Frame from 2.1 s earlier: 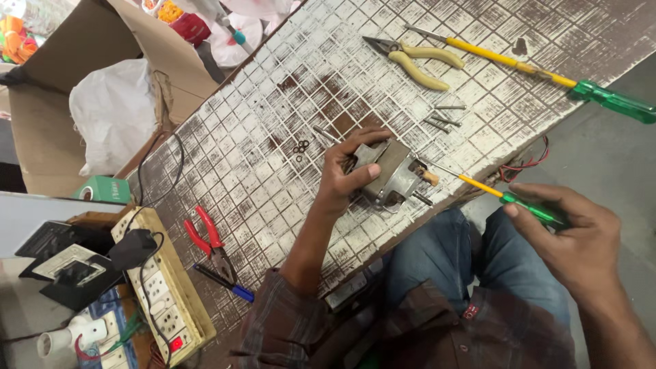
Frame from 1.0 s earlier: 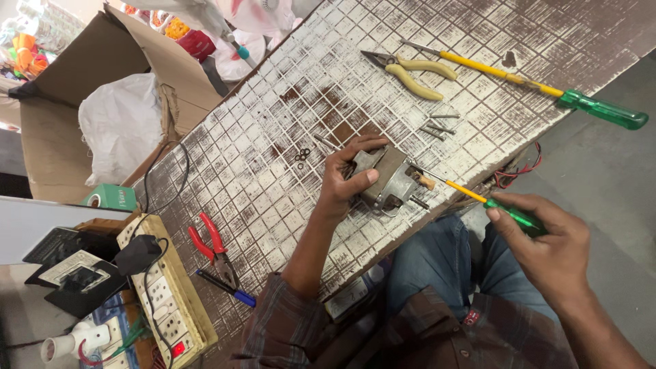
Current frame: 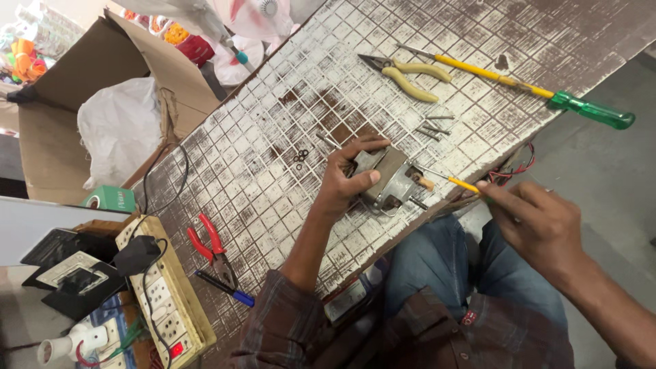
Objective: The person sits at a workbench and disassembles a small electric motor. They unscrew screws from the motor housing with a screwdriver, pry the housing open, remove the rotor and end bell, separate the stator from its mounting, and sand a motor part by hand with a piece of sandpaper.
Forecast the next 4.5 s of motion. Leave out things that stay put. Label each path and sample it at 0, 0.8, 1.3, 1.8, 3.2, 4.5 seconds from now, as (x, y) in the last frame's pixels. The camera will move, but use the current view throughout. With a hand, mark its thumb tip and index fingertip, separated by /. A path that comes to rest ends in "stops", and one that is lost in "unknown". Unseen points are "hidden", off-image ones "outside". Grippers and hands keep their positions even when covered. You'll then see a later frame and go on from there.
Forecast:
small grey electric motor: (385, 176) (392, 161) (386, 173) (378, 187) (434, 83) outside
short yellow screwdriver with green handle: (476, 190) (482, 189) (470, 204) (468, 211) (538, 101) outside
left hand: (373, 177)/(387, 145) (379, 163)/(391, 131) (374, 175)/(388, 143) (367, 188)/(379, 157) (425, 79)/(430, 52) outside
right hand: (488, 202)/(481, 182) (488, 200)/(483, 180) (484, 209)/(464, 200) (471, 229)/(460, 203) (552, 108)/(547, 101) outside

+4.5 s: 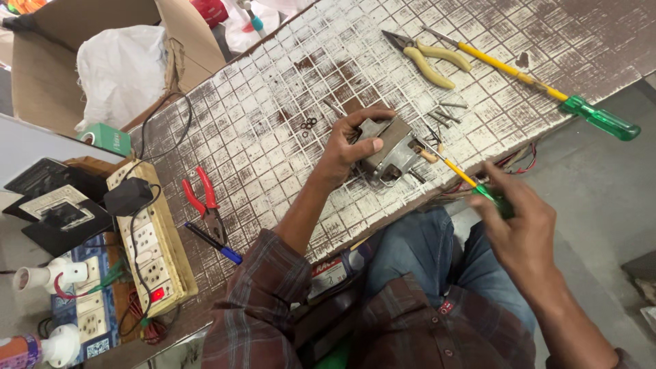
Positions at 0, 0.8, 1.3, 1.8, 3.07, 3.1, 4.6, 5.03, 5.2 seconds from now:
small grey electric motor: (388, 147) (415, 121) (433, 114) (446, 118) (472, 107) (474, 106) (512, 99) (522, 101) (525, 101)
short yellow screwdriver with green handle: (473, 183) (505, 146) (530, 137) (561, 140) (585, 139) (593, 135) outside outside (655, 131)
left hand: (377, 145)/(390, 118) (405, 121)/(415, 97) (423, 113)/(433, 88) (435, 114)/(439, 91) (462, 103)/(471, 77) (463, 102)/(472, 76) (504, 96)/(511, 69) (514, 98)/(521, 72) (517, 98)/(523, 72)
right hand: (484, 192)/(484, 171) (505, 166)/(514, 148) (528, 160)/(539, 137) (542, 161)/(557, 135) (583, 153)/(581, 145) (585, 152)/(589, 135) (636, 140)/(651, 122) (649, 141)/outside (647, 140)/(645, 123)

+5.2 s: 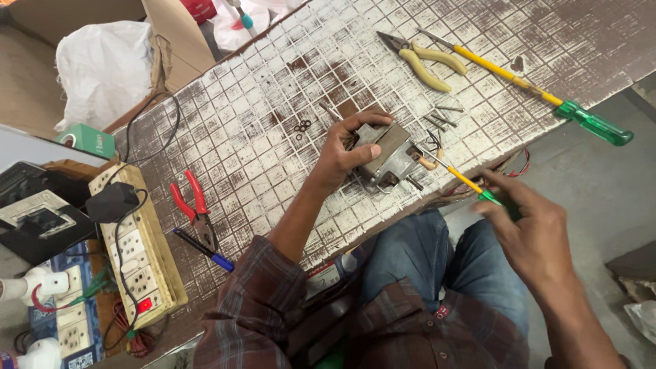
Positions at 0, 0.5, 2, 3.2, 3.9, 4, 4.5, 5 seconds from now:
small grey electric motor: (385, 154) (392, 155) (429, 151) (476, 151) (472, 140) (471, 143) (476, 153) (484, 151)
short yellow screwdriver with green handle: (478, 191) (477, 194) (571, 113) stops
left hand: (374, 153)/(387, 126) (380, 154)/(392, 127) (369, 103)/(377, 98) (429, 110)/(429, 114) (411, 96)/(427, 103) (412, 100)/(426, 109) (421, 109)/(432, 116) (427, 106)/(443, 115)
right hand: (483, 195)/(486, 178) (487, 200)/(488, 186) (425, 186)/(455, 129) (476, 182)/(500, 133) (552, 117)/(542, 111) (547, 116)/(538, 121) (518, 144)/(521, 142) (523, 144)/(525, 142)

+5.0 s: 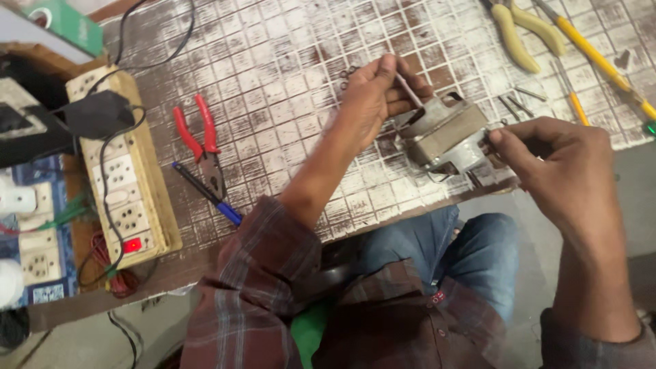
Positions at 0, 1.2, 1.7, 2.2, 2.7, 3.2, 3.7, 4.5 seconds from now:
small grey electric motor: (447, 135) (447, 138) (437, 129) (439, 123) (440, 120) (427, 115) (393, 99) (367, 88)
left hand: (388, 53)/(408, 71) (421, 100)/(400, 77) (414, 91)/(395, 67) (412, 87)/(395, 63) (411, 85)/(394, 63) (403, 81)/(386, 56) (372, 66)/(355, 41) (344, 53)/(327, 28)
right hand: (496, 135)/(500, 134) (492, 142)/(496, 138) (478, 126)/(485, 125) (479, 118)/(484, 113) (481, 113)/(486, 116) (473, 108)/(473, 110) (430, 94)/(440, 92) (400, 81)/(408, 83)

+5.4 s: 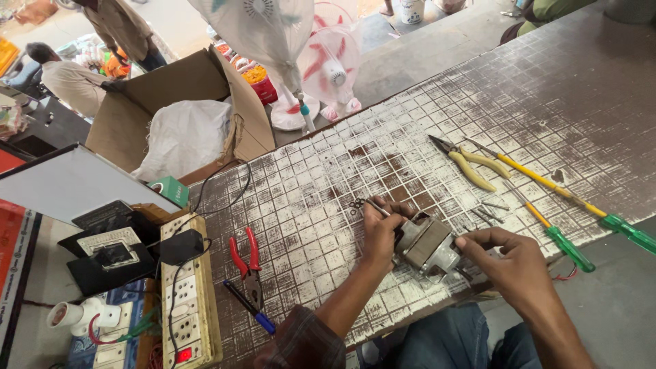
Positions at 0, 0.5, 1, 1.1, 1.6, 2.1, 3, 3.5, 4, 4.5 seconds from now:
small grey electric motor: (426, 244) (421, 244) (418, 245) (418, 244) (421, 249) (425, 249) (421, 250) (420, 252) (419, 253) (418, 258)
left hand: (402, 219)/(385, 203) (396, 218)/(380, 203) (392, 219)/(377, 203) (391, 219)/(377, 203) (393, 224)/(377, 208) (398, 224)/(380, 207) (396, 224)/(379, 207) (395, 224)/(378, 209) (393, 226)/(376, 210) (389, 231)/(372, 216)
right hand: (462, 245)/(463, 243) (457, 237)/(460, 240) (446, 246)/(455, 240) (451, 240)/(458, 241) (479, 251)/(457, 244) (469, 243)/(471, 244) (457, 247)/(463, 245) (458, 247)/(465, 246) (454, 252)/(456, 248) (504, 272)/(503, 267)

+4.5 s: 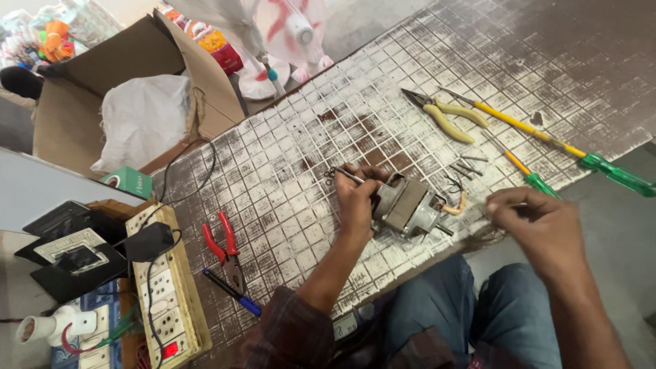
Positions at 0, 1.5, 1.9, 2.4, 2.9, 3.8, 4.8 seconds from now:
small grey electric motor: (407, 206) (416, 212) (411, 216) (404, 219) (398, 221) (388, 224) (387, 229)
left hand: (376, 182)/(356, 169) (410, 206)/(389, 167) (401, 207)/(382, 171) (394, 214)/(379, 175) (386, 220)/(376, 176) (377, 224)/(361, 179) (368, 221)/(361, 182)
right hand: (492, 208)/(491, 203) (401, 245)/(439, 189) (402, 252)/(439, 194) (416, 271)/(432, 203) (435, 252)/(433, 236) (380, 266)/(423, 203) (386, 277)/(419, 212)

